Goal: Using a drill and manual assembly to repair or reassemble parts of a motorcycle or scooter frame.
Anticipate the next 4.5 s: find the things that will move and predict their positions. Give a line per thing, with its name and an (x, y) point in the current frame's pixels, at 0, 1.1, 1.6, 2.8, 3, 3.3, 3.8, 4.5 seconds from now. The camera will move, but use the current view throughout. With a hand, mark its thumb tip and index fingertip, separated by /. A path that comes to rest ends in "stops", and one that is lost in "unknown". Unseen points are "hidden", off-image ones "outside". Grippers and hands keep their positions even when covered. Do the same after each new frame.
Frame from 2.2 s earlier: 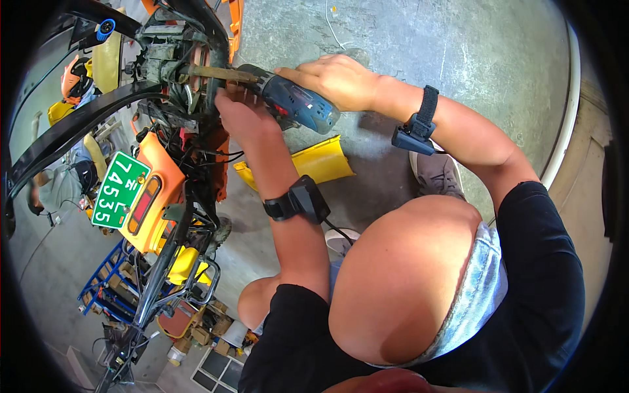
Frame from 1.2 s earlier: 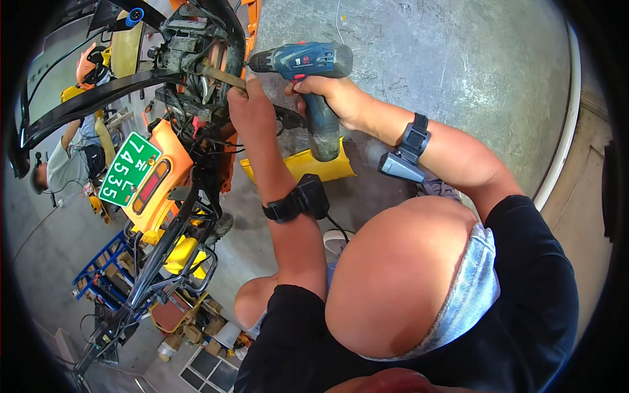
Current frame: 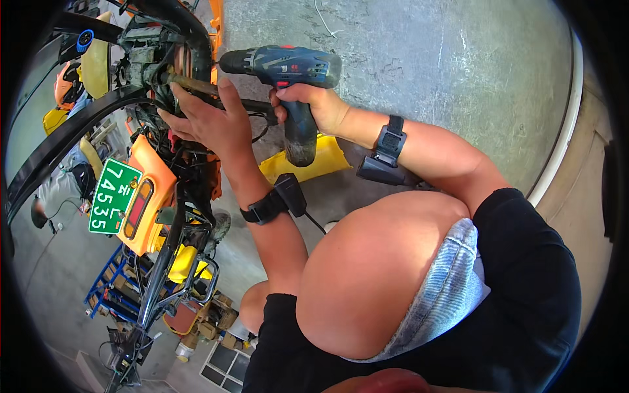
blue cordless drill: (290, 71) (289, 69) (293, 59) (435, 26) (420, 35) (469, 65) (542, 210) (536, 328)
left hand: (230, 79)/(173, 86) (224, 80)/(173, 85) (227, 78)/(176, 86) (243, 66)/(181, 76) (224, 67)/(167, 77) (237, 69)/(180, 75) (264, 107)/(222, 88) (314, 281)/(320, 267)
right hand: (284, 91)/(277, 92) (283, 91)/(273, 89) (285, 77)/(274, 80) (432, 42)/(428, 34) (428, 65)/(424, 50) (471, 100)/(457, 68) (533, 234)/(534, 227) (515, 343)/(524, 332)

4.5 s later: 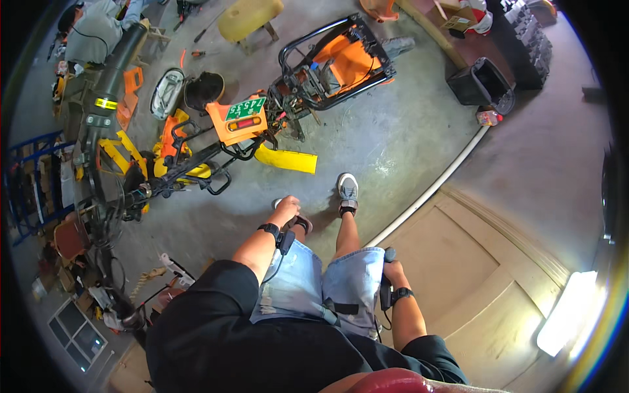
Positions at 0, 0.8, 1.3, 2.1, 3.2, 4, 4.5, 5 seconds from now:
blue cordless drill: (389, 257) (439, 179) (509, 152) hidden hidden hidden hidden outside
left hand: (288, 207)/(292, 202) (261, 236)/(266, 227) (304, 106)/(306, 103) (387, 125)/(387, 125) (299, 45)/(300, 51) (145, 101)/(126, 124) (287, 1)/(292, 5) (277, 41)/(282, 42)
right hand: (379, 260)/(383, 263) (436, 197)/(437, 195) (502, 162)/(500, 169) (482, 23)/(481, 25) unknown

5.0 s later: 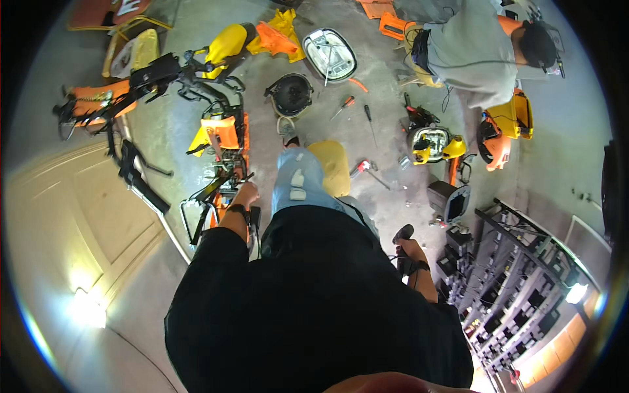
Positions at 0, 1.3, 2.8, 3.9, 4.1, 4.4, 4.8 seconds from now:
blue cordless drill: (404, 236) (327, 106) (315, 114) stops
left hand: (257, 191)/(255, 193) (289, 109)/(287, 109) (285, 98)/(279, 96) (283, 96)/(284, 97) (279, 101)/(279, 99) (282, 103)/(280, 103) (288, 101)/(284, 99)
right hand: (396, 239)/(397, 244) (326, 110)/(326, 105) (314, 118)/(318, 116) (314, 118)/(318, 114) (313, 120)/(316, 117) stops

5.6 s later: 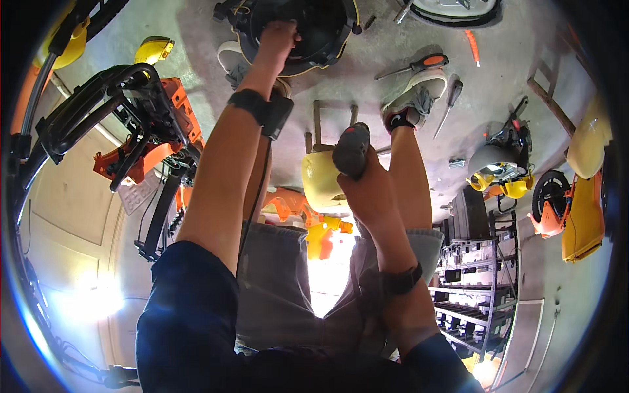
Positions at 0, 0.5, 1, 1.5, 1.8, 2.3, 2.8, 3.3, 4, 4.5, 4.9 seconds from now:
blue cordless drill: (352, 150) (357, 150) (353, 154) (359, 153) (353, 153) (350, 154) (348, 155) (349, 153) (349, 156) (359, 158) (367, 159)
yellow helmet with black lining: (298, 29) (298, 29) (301, 29) (308, 33) (295, 32) (295, 32) (287, 24) (292, 10) (523, 117) (508, 118) (494, 115)
left hand: (300, 24)/(300, 23) (296, 30)/(292, 27) (309, 31)/(300, 30) (316, 25)/(313, 28) (294, 26)/(303, 27) (285, 20)/(284, 34) (266, 50)/(261, 69) (269, 51)/(260, 67) (481, 107)/(448, 97) (485, 112)/(466, 105) (442, 78)/(423, 75)
right hand: (351, 173)/(366, 150) (349, 174)/(366, 151) (349, 177)/(362, 150) (350, 176)/(364, 151) (348, 175)/(363, 153) (346, 176)/(359, 156) (345, 176)/(357, 156) (342, 179)/(367, 155) (354, 187)/(376, 161) (361, 199)/(360, 177) (364, 188)/(384, 164)

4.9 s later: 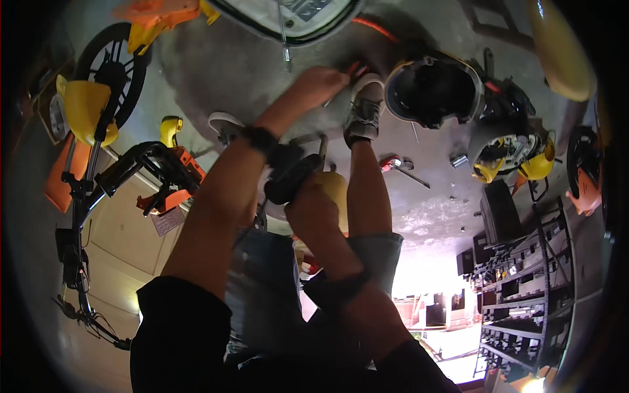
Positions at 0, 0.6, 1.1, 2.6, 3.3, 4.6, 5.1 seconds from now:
blue cordless drill: (293, 178) (319, 141) (308, 141) (332, 140) (324, 215) (40, 234) (94, 249)
stool with yellow padded seat: (334, 195) (344, 202) (321, 181) (335, 144) (302, 128) hidden (313, 144)
left hand: (343, 82)/(335, 87) (314, 202)/(308, 178) (285, 176)/(282, 156) (281, 150)/(270, 134) (213, 158)/(218, 156) (139, 335)/(141, 332) (138, 332)/(146, 333)
right hand: (296, 201)/(313, 178) (307, 159)/(325, 145) (296, 161)/(315, 149) (315, 154)/(343, 139) (302, 243)/(325, 217) (54, 260)/(41, 232) (95, 271)/(85, 246)

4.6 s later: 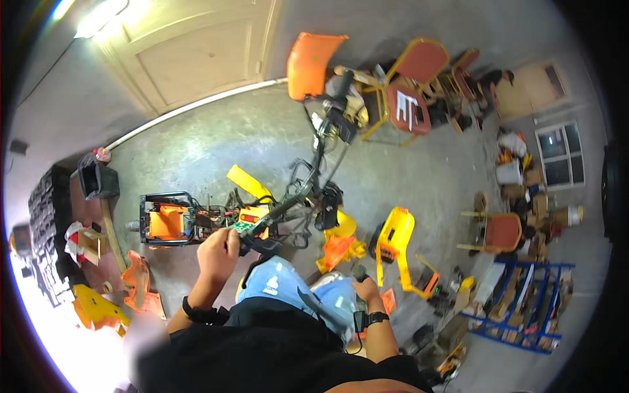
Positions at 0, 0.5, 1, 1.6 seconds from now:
blue cordless drill: (360, 274) (325, 270) (329, 272) (317, 262)
left hand: (234, 232)/(232, 235) (230, 225)/(227, 239) (199, 210)/(206, 217) (177, 186)/(176, 185)
right hand: (353, 283)/(358, 282) (328, 282)/(333, 276) (331, 281)/(332, 282) (314, 258)/(313, 259)

